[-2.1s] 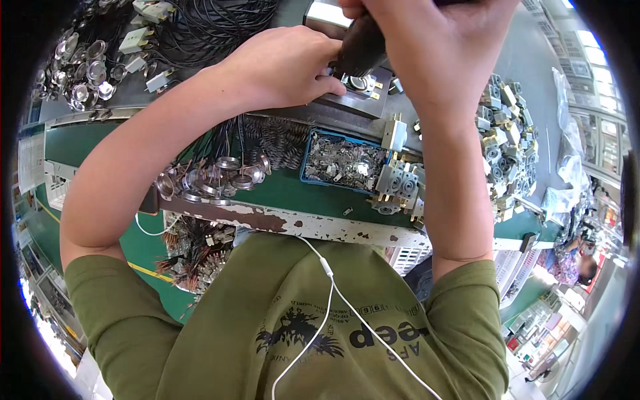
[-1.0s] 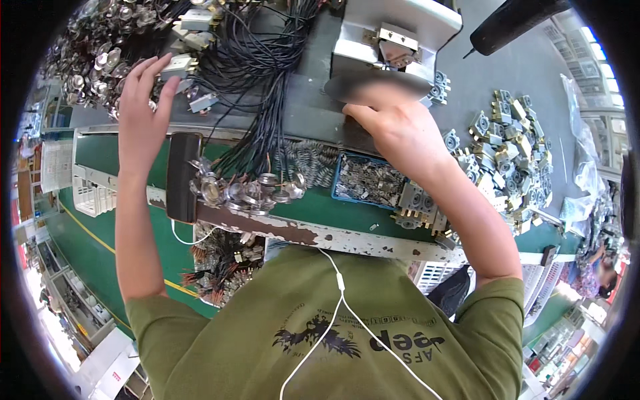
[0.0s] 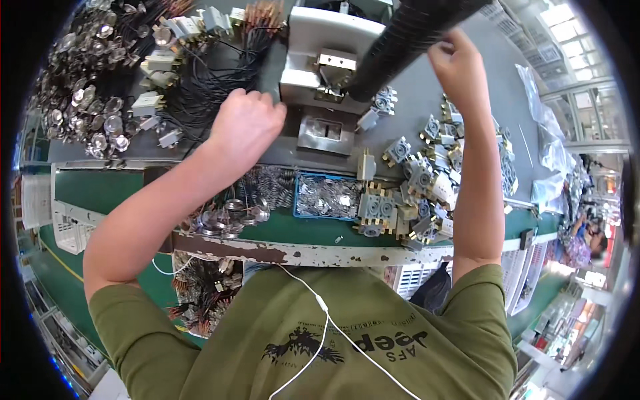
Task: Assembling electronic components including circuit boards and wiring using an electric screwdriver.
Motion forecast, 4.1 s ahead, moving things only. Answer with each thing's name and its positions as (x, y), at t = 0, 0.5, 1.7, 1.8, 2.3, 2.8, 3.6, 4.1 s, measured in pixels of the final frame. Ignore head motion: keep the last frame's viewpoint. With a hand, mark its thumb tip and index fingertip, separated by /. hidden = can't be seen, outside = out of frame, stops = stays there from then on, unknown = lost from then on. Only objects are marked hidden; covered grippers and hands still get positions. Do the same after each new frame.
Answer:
black electric screwdriver: (412, 36) (404, 64) stops
grey thermostat switch body: (385, 99) (387, 103) (331, 129) stops
black wire with metal sensor disc: hidden hidden hidden hidden hidden (249, 165) (266, 149) (294, 135)
left hand: (264, 121)/(265, 118) (270, 131)/(276, 122) (233, 129)/(241, 102) (226, 135)/(243, 117) (232, 193)/(237, 187) (217, 189)/(219, 187) (217, 207)/(226, 208) (246, 102)/(250, 92)
right hand: (423, 38)/(422, 22) (387, 116)/(385, 96) (334, 138)/(329, 118) (338, 136)/(332, 115) (277, 176)/(279, 161) (252, 178)/(258, 177) (285, 184)/(281, 174) (341, 172)/(323, 170)

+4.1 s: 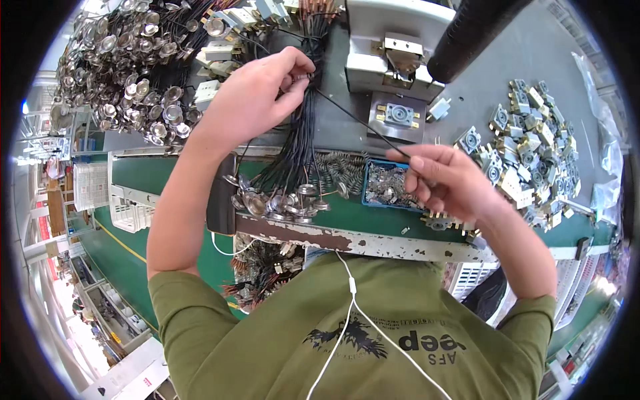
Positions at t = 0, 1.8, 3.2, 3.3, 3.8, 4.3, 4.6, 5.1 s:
black electric screwdriver: (470, 32) (470, 32) (470, 32) (470, 32) (517, 54) (488, 12) (478, 6) (474, 1)
black wire with metal sensor disc: (355, 119) (392, 134) (395, 112) stops
left hand: (302, 87)/(306, 77) (364, 129)/(367, 122) (378, 118)/(399, 97) (373, 121)/(387, 103) (375, 120)/(384, 102) (381, 120)/(388, 106) stops
right hand: (405, 157)/(387, 155) (411, 131)/(397, 118) (514, 84)/(512, 36) (547, 37)/outside unknown

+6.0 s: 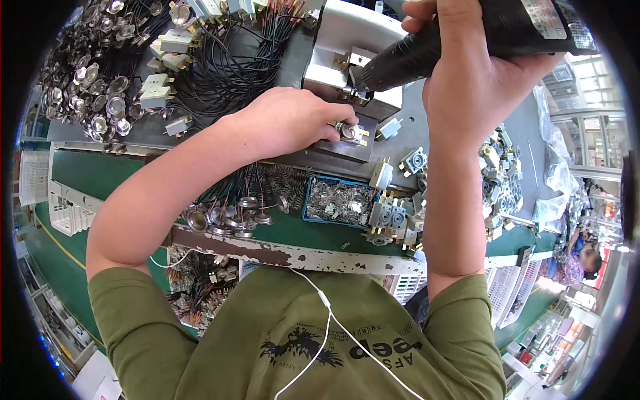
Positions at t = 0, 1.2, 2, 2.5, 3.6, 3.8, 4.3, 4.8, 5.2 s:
black electric screwdriver: (465, 35) (450, 29) (456, 84) (399, 106) (513, 117) (510, 93) (427, 34) (459, 70) (419, 94)
left hand: (333, 137)/(345, 124) (334, 137)/(346, 123) (332, 136)/(344, 120) (333, 134)/(347, 116) (317, 196)/(316, 192) (320, 197)/(322, 193) (335, 197)/(348, 185) (331, 180)/(339, 171) (328, 124)/(342, 118)
right hand: outside outside (416, 38)/(441, 35) (393, 36)/(462, 21) (546, 53)/(534, 47) (558, 39)/(544, 38) outside (447, 12)/(498, 6) (469, 44)/(499, 44)

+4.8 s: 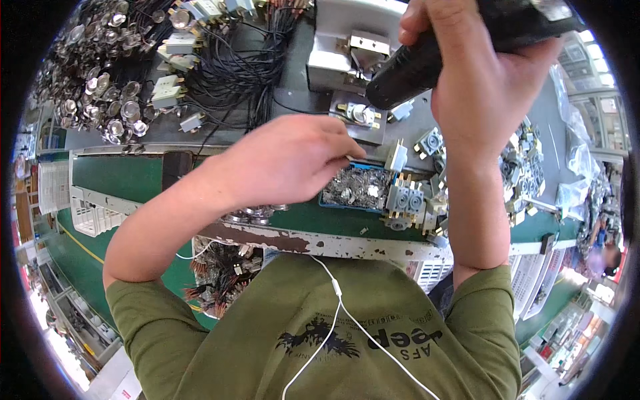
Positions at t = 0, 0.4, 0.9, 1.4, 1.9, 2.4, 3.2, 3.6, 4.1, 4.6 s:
black electric screwdriver: (460, 42) (428, 74) (434, 77) (400, 71) (398, 72) (424, 75) (446, 60) (460, 68) (426, 61) (403, 46)
left hand: (345, 165)/(353, 156) (339, 109)/(353, 102) (341, 120)/(339, 112) (334, 126)/(335, 121) (335, 121)/(336, 116) (347, 130)/(342, 113) (353, 128)/(339, 119) (356, 129)/(338, 120) (342, 122)/(338, 114) (338, 123)/(336, 117)
right hand: outside (461, 12)/(495, 11) (478, 18)/(500, 23) outside outside/(439, 12) outside/(423, 26) (389, 4)/outside (404, 10)/outside outside/(416, 5) outside

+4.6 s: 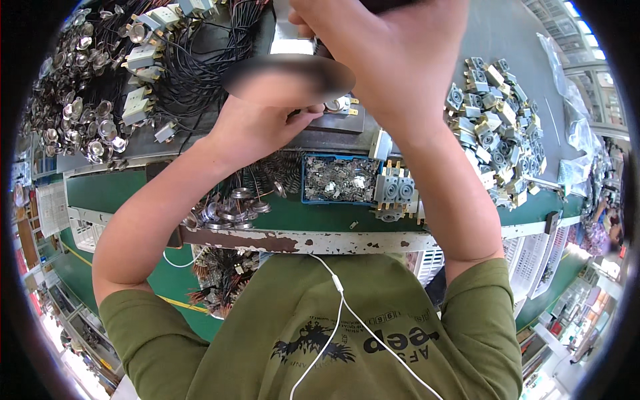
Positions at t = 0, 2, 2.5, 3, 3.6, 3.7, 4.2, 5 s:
black electric screwdriver: (360, 15) outside stops
grey thermostat switch body: (383, 94) (383, 94) (383, 94) (383, 94) (383, 94) (383, 93) (398, 105) (328, 101)

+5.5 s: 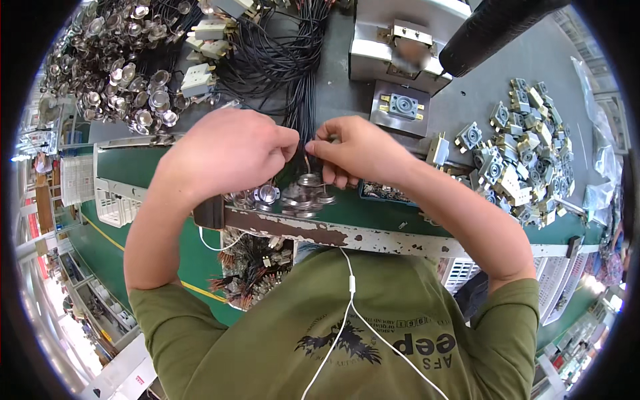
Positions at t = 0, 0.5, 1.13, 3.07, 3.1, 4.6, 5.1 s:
black wire with metal sensor disc: (307, 150) (334, 136) (335, 135) (381, 113) (385, 114) (418, 138) (418, 128)
left hand: (273, 154)/(272, 156) (299, 141)/(303, 128) (293, 174)/(305, 169) (334, 83)/(342, 71) (341, 85)/(352, 74) (375, 135)/(376, 124) (372, 126)/(372, 114)
right hand: (306, 148)/(318, 158) (335, 149)/(334, 145) (335, 153)/(336, 133) (419, 142)/(402, 116) (423, 138)/(401, 122) (428, 143)/(409, 111) (433, 129)/(418, 102)

